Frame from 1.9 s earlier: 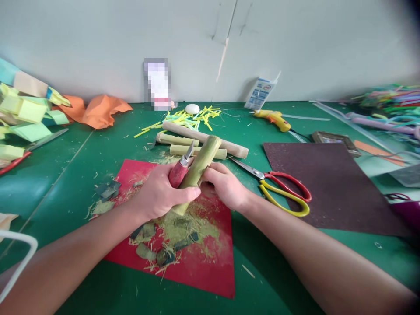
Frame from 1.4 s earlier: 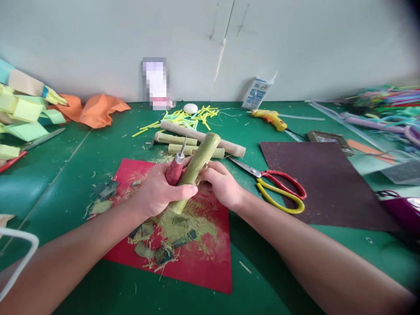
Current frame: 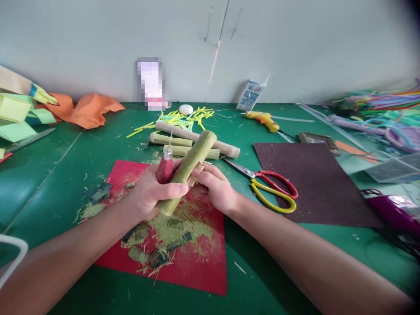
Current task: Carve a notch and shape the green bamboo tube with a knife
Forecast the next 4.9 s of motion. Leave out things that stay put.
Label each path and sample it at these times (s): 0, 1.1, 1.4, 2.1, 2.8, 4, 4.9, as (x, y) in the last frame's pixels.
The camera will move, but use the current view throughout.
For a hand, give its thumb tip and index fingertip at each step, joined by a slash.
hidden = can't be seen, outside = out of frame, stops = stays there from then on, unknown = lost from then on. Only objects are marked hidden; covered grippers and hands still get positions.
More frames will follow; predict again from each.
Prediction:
notched green bamboo tube: (188, 171) (191, 167) (192, 168) (191, 169) (174, 151) (176, 163) (185, 161)
red-handled carving knife: (166, 164) (169, 165) (169, 166) (169, 165) (154, 144) (134, 131) (162, 167)
left hand: (188, 186)/(194, 166) (192, 189)/(199, 160) (194, 189)/(199, 169) (192, 185)/(199, 160) (175, 157)/(177, 159) (146, 132)/(147, 139) (167, 170)/(166, 163)
right hand: (190, 171)/(180, 176) (193, 167)/(194, 182) (197, 162)/(201, 178) (196, 169)/(180, 166) (191, 184)/(184, 190) (185, 176)/(191, 166) (194, 173)/(198, 162)

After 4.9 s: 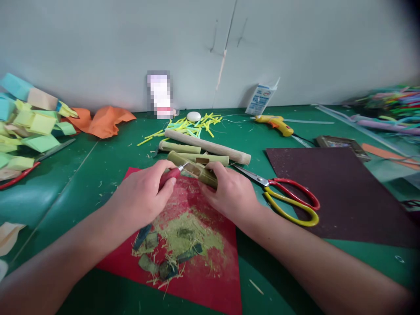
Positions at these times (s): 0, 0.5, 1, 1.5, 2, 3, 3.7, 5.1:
notched green bamboo tube: (194, 169) (194, 172) (188, 159) (190, 166) (191, 175) (189, 174) (193, 174) (189, 177)
red-handled carving knife: (171, 176) (165, 175) (157, 153) (165, 157) (170, 171) (155, 185) (157, 181) (157, 188)
left hand: (176, 179)/(175, 172) (166, 179)/(161, 181) (176, 157)/(170, 158) (186, 172)/(179, 163) (188, 181)/(181, 170) (154, 191)/(158, 180) (155, 182)/(161, 176) (165, 188)/(171, 186)
right hand: (203, 182)/(207, 171) (200, 183)/(202, 169) (197, 181)/(194, 162) (187, 195)/(189, 187) (197, 161)/(191, 139) (186, 148)/(173, 146) (188, 141)/(178, 144) (184, 151)/(172, 154)

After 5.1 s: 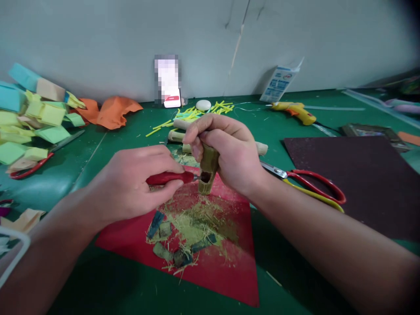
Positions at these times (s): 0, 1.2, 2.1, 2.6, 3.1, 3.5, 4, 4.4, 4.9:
red-handled carving knife: (172, 179) (163, 180) (156, 194) (147, 188) (147, 175) (150, 189) (153, 185) (154, 194) (149, 191)
left hand: (181, 178)/(187, 176) (170, 177)/(177, 179) (180, 186)/(194, 191) (170, 176)/(183, 181) (160, 160)/(175, 173) (177, 177)/(191, 179) (172, 175)/(185, 182) (178, 185)/(188, 189) (177, 182)/(187, 188)
right hand: (202, 138)/(190, 141) (197, 140)/(187, 148) (206, 121)/(202, 132) (207, 130)/(203, 137) (208, 126)/(203, 131) (209, 122)/(203, 127) (210, 122)/(204, 127) (202, 126)/(195, 135) (197, 136)/(188, 146)

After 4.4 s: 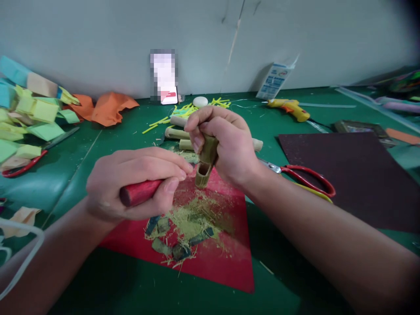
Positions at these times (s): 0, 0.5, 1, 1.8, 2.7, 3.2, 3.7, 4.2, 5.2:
red-handled carving knife: (150, 188) (146, 185) (155, 181) hidden (155, 190) (146, 206) (153, 180) (153, 193) (150, 230)
right hand: (198, 121)/(191, 130) (193, 131)/(184, 140) stops

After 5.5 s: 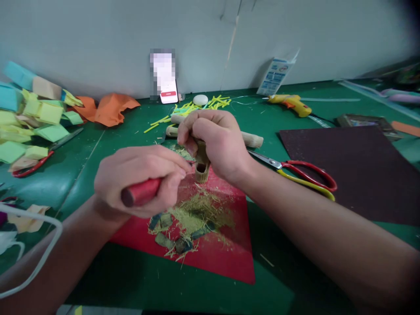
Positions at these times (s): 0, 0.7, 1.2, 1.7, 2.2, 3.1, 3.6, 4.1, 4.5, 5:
red-handled carving knife: (148, 188) (160, 164) (153, 206) (150, 193) (155, 181) (138, 182) (148, 202) (163, 200) (155, 175) (159, 171)
left hand: (182, 174)/(187, 185) (176, 152)/(180, 162) (184, 188)/(187, 197) (179, 175)/(184, 180) (178, 173)/(181, 181) (167, 167)/(174, 176) (184, 185)/(189, 197) (199, 185)/(195, 185) (178, 171)/(184, 178) (179, 167)/(181, 171)

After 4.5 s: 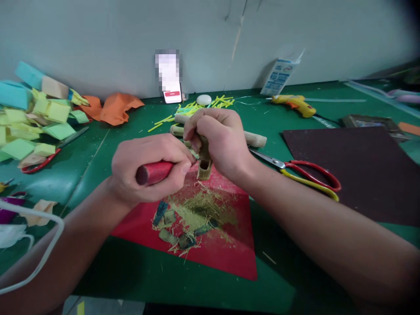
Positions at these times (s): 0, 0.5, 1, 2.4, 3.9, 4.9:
red-handled carving knife: (161, 171) (165, 167) (168, 156) (171, 157) (166, 157) (147, 190)
left hand: (183, 168)/(189, 173) (184, 164)/(186, 168) (176, 143)/(177, 153) (173, 134)/(174, 146) (170, 137)/(173, 149) (171, 176)/(177, 179)

